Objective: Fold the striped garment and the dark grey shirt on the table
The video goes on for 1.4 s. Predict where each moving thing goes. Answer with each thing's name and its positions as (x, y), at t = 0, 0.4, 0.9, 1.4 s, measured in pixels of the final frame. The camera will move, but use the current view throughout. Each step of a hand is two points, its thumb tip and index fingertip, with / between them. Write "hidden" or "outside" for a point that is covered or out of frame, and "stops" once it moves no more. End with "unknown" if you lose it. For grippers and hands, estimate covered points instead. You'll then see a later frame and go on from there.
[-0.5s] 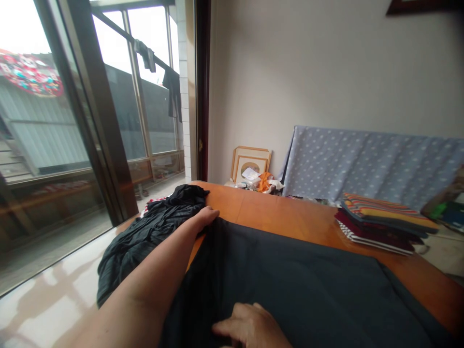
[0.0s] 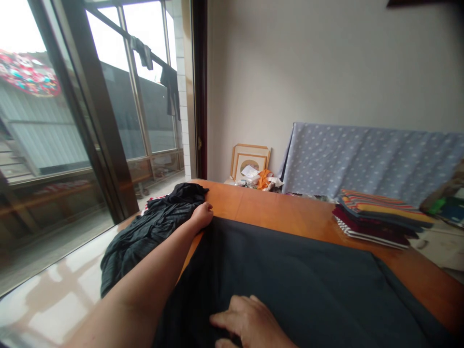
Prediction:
dark grey shirt: (301, 287) (299, 306) (324, 342) (327, 344)
left hand: (213, 215)/(213, 210) (196, 235)/(200, 235) (195, 300)/(183, 316) (188, 321)/(187, 306)
right hand: outside/(210, 327) outside/(208, 344) outside/(212, 340) outside

